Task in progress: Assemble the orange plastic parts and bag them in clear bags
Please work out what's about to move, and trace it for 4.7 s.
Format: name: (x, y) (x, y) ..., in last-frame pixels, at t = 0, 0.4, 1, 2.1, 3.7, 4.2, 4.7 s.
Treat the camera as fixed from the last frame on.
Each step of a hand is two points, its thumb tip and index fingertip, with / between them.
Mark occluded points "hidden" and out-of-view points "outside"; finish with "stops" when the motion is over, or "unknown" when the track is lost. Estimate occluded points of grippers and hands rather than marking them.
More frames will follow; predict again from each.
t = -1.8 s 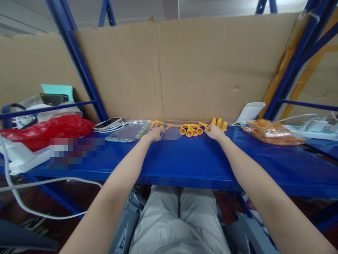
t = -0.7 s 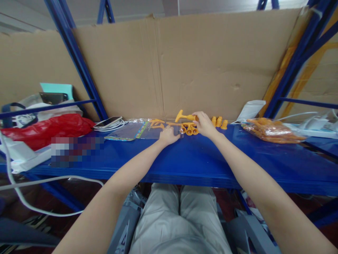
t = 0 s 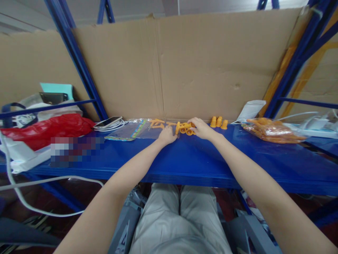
orange T-handled plastic part: (184, 126) (183, 126) (184, 127) (182, 131) (175, 133) (172, 136) (162, 136)
left hand: (176, 134)/(173, 130) (173, 134)/(172, 132) (174, 131)/(176, 132) (177, 131)/(178, 132) (163, 137)/(158, 139) (165, 137)/(162, 138) (169, 128)/(167, 131)
right hand: (190, 128)/(186, 125) (190, 127)/(185, 124) (187, 127)/(183, 123) (182, 132)/(183, 129) (178, 137)/(181, 130) (177, 140)/(175, 136) (167, 138)/(163, 130)

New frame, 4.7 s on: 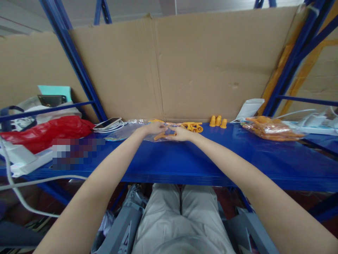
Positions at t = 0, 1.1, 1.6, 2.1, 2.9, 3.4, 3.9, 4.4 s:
clear plastic bag with colorful header: (161, 133) (166, 134) (174, 134) (170, 133) (170, 134) (171, 134) (172, 135) (169, 137)
left hand: (168, 128)/(166, 131) (180, 125)/(180, 125) (190, 123)/(189, 124) (156, 121)/(156, 123) (155, 125)/(156, 122) (158, 125)/(159, 120) (164, 126)/(165, 120) (166, 126)/(166, 119)

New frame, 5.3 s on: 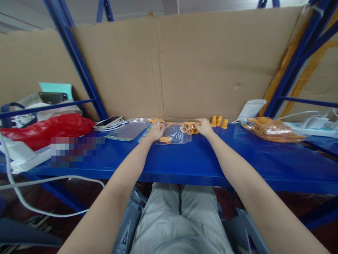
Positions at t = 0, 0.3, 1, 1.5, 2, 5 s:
orange T-handled plastic part: (190, 130) (189, 131) (191, 126) (192, 124) (194, 116) (175, 131)
right hand: (195, 122)/(193, 120) (190, 126)/(186, 127) (192, 128)/(193, 127) (193, 127)/(195, 126) (200, 109)/(199, 108) (171, 134)/(173, 134)

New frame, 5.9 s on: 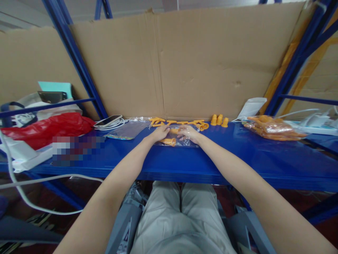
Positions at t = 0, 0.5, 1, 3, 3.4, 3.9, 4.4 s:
orange T-handled plastic part: (174, 131) (171, 132) hidden (166, 132) stops
orange T-handled plastic part: (184, 123) (184, 123) (184, 123) (194, 119) (198, 114) (193, 123) (187, 131)
right hand: (176, 134)/(175, 130) (177, 134)/(175, 131) (196, 122)/(193, 121) (192, 120)/(191, 117) (193, 116)/(196, 115) (191, 125)/(192, 127) (193, 133)/(191, 131)

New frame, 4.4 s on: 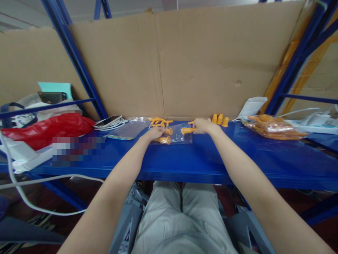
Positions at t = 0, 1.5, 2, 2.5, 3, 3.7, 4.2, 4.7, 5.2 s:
clear plastic bag with colorful header: (172, 135) (174, 134) (178, 133) (178, 133) (176, 135) (176, 136) (178, 136) (179, 136) (179, 134)
orange T-handled plastic part: (167, 131) (172, 131) (172, 131) (172, 131) (171, 132) (173, 131) (177, 132) stops
orange T-handled plastic part: (189, 131) (182, 126) (182, 125) (181, 128) (179, 131) (181, 131) (183, 132) (184, 131) (183, 127)
left hand: (165, 129)/(165, 134) (177, 122)/(179, 121) (182, 118)/(183, 120) (176, 117)/(180, 115) (169, 126)/(165, 123) (171, 127)/(169, 124) (175, 128)/(174, 125) stops
right hand: (194, 132)/(192, 131) (186, 128)/(185, 128) (184, 126)/(185, 128) (188, 130)/(183, 131) (187, 130)/(189, 133) (188, 130)/(189, 130) (190, 130)/(191, 131) (189, 129)/(189, 132) (185, 124)/(187, 124)

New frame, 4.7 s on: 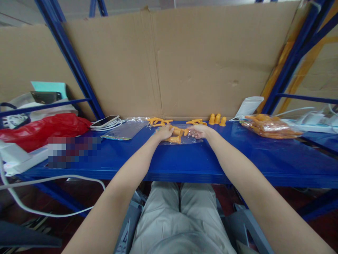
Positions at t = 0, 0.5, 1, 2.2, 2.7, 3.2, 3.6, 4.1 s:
left hand: (173, 128)/(171, 126) (174, 128)/(171, 124) (175, 129)/(174, 124) (164, 122)/(166, 124) (160, 121)/(164, 122) unknown
right hand: (186, 129)/(187, 131) (183, 124)/(184, 124) (185, 126)/(184, 125) (182, 131)/(181, 129) (181, 131)/(182, 131) (180, 130)/(181, 131) (181, 129)/(179, 131) (180, 128)/(177, 130)

